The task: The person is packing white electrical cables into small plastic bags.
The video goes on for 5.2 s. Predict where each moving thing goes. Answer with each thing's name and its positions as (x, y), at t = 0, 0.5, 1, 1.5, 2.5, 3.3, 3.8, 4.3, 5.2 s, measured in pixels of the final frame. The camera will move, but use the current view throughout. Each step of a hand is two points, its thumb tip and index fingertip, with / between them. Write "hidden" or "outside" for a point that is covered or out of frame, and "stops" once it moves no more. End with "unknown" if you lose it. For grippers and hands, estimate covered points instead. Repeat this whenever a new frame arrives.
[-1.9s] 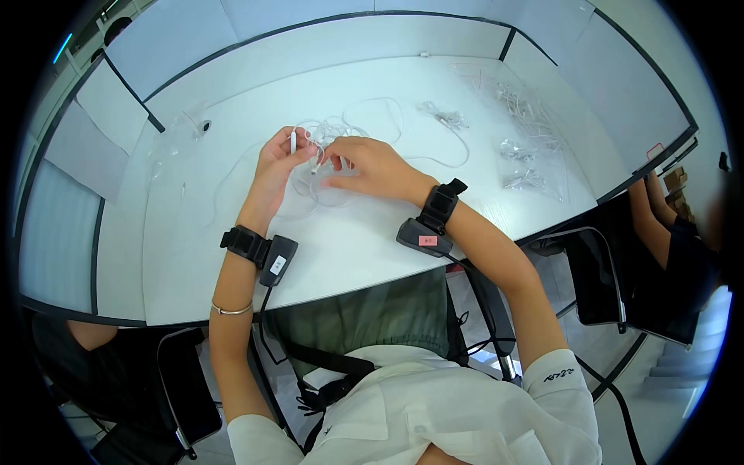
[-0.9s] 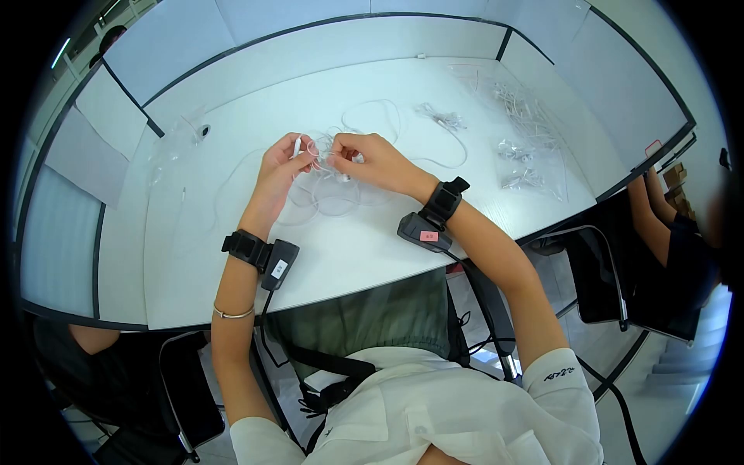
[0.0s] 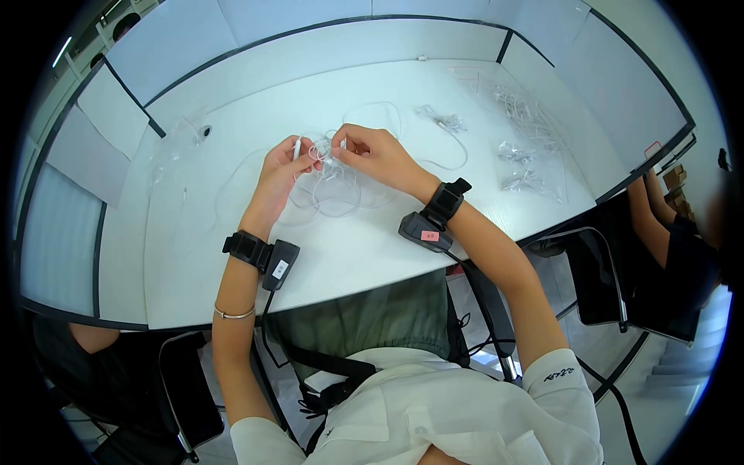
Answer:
left hand: (313, 151)/(313, 150) (307, 147)/(313, 150) (302, 145)/(308, 149) (310, 146)/(315, 147) (311, 151)/(315, 149) (310, 153)/(312, 150) (305, 155)/(311, 147) (299, 164)/(309, 148) (312, 154)/(322, 153)
right hand: (337, 153)/(339, 152) (343, 145)/(332, 138) (343, 144)/(332, 134) (340, 148)/(326, 137) (335, 163)/(325, 147) (338, 168)/(332, 158) (341, 166)/(336, 160) (339, 163)/(332, 153) (334, 157)/(349, 165)

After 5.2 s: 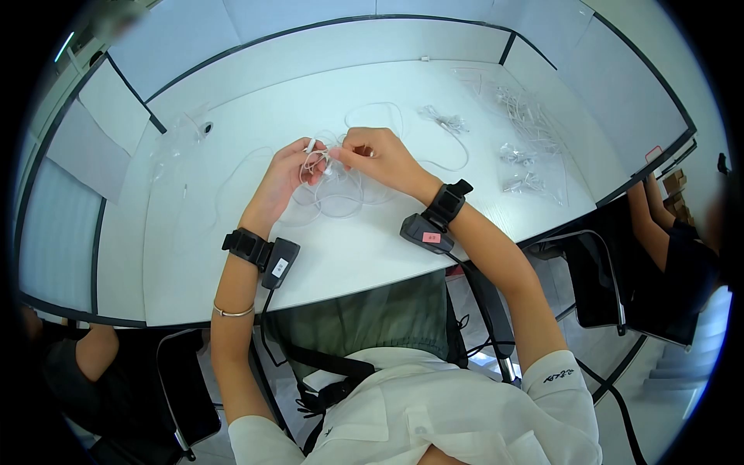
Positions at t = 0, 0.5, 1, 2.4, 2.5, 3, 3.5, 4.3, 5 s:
right hand: (337, 156)/(351, 164) (338, 158)/(341, 153) (338, 157)/(346, 154) (347, 147)/(336, 141) (345, 149)/(334, 144) (348, 147)/(332, 130) (340, 155)/(344, 148) stops

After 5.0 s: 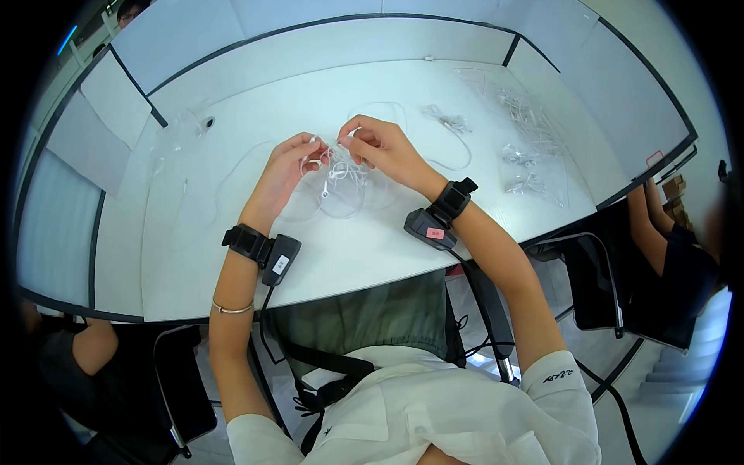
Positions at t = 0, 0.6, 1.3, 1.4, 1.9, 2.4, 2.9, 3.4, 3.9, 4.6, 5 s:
tangled white earphone cables: (337, 173) (337, 165) (329, 172) (329, 173) (334, 162) (335, 162) (336, 165) (345, 161) (349, 157) (335, 153) (340, 157)
left hand: (315, 140)/(321, 147) (308, 136)/(315, 146) (302, 137)/(311, 145) (303, 137)/(312, 146) (302, 137)/(311, 146) (303, 136)/(310, 146) (304, 138)/(310, 148) (299, 139)/(308, 149) (247, 140)/(255, 134) (255, 138)/(227, 128) (313, 145)/(290, 112)
right hand: (346, 141)/(343, 145) (369, 113)/(357, 122) (347, 152)/(347, 153) (346, 155)/(348, 157) (374, 106)/(369, 111) (367, 116)/(377, 124) (373, 108)/(364, 122) (405, 87)/(388, 96) (412, 85)/(395, 95) (400, 88)/(385, 98) (379, 101)/(370, 104)

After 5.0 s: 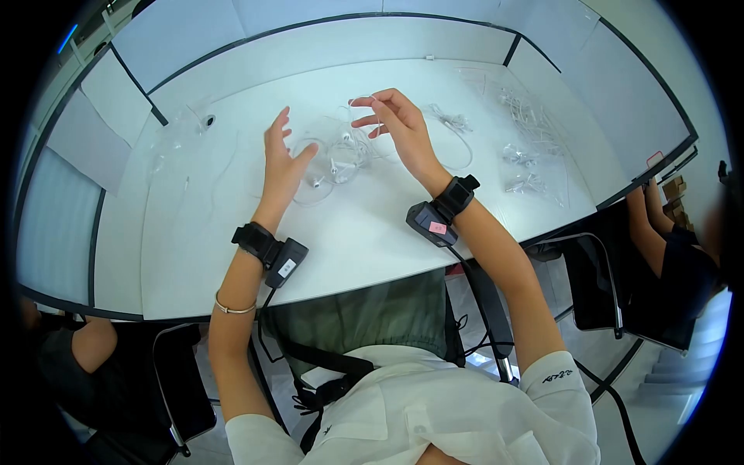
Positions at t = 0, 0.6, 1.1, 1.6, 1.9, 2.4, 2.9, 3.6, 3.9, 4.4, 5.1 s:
tangled white earphone cables: (339, 156) (332, 152) (318, 152) (329, 161) (319, 162) (322, 158) (326, 149) (328, 155) (329, 156) (329, 158) (323, 161)
left hand: (312, 144)/(290, 111) (326, 154)/(324, 152) (293, 137)/(304, 125) (315, 158)/(329, 149) (295, 155)/(312, 148) (304, 137)/(320, 131) (305, 159)/(320, 137) (334, 149)/(335, 152) (330, 146)/(335, 152) (327, 145)/(330, 152) (323, 141)/(324, 149)
right hand: (379, 100)/(369, 103) (398, 96)/(385, 102) (354, 152)/(357, 144) (347, 159)/(341, 159) (351, 168)/(338, 165) (343, 180)/(350, 169) (353, 134)/(352, 127) (353, 131)/(345, 126) (355, 130)/(347, 129) (351, 135)/(349, 127) (342, 152)/(342, 143)

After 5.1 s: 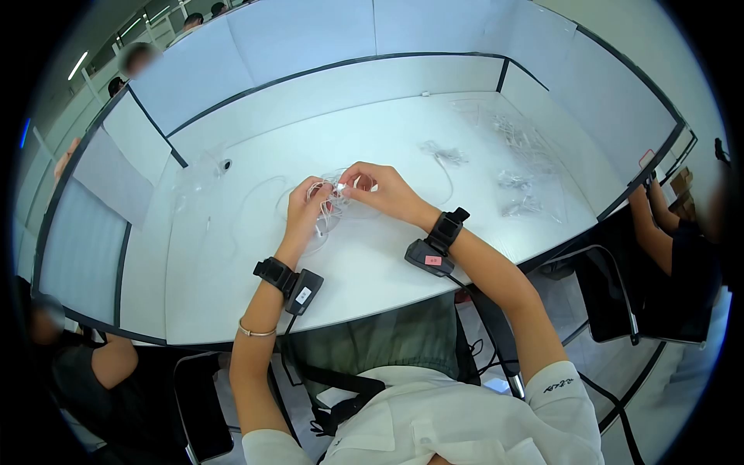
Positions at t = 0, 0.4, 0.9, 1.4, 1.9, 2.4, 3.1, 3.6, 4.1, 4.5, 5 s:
right hand: (346, 193)/(346, 186) (345, 197)/(344, 191) (349, 184)/(349, 178) (348, 193)/(351, 187) (353, 177)/(352, 171) (352, 179)/(345, 173) (347, 191)/(344, 184) (345, 202)/(343, 192) (343, 214)/(339, 196) (343, 208)/(341, 199) (342, 209)/(333, 203)

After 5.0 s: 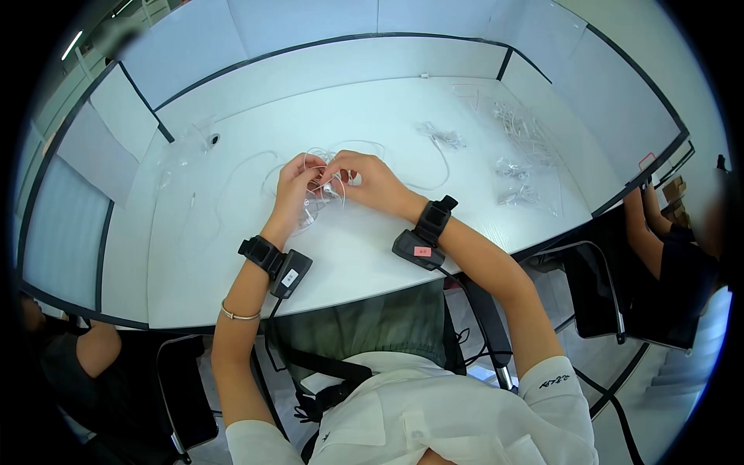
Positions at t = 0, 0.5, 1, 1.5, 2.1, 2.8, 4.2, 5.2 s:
tangled white earphone cables: (321, 193) (320, 196) (324, 191) (323, 187) (316, 181) (312, 171) (333, 177) (326, 177)
left hand: (315, 169)/(322, 165) (316, 172)/(323, 167) (332, 170)/(333, 161) (333, 173)/(330, 169) (291, 145)/(302, 158) (272, 154)/(281, 158) (329, 168)/(328, 170) (299, 158)/(306, 158)
right hand: (334, 187)/(325, 180) (334, 197)/(329, 192) (337, 170)/(333, 160) (344, 155)/(340, 140) (345, 173)/(344, 167) (385, 123)/(378, 136) (364, 140)/(361, 150) (369, 148)/(368, 145)

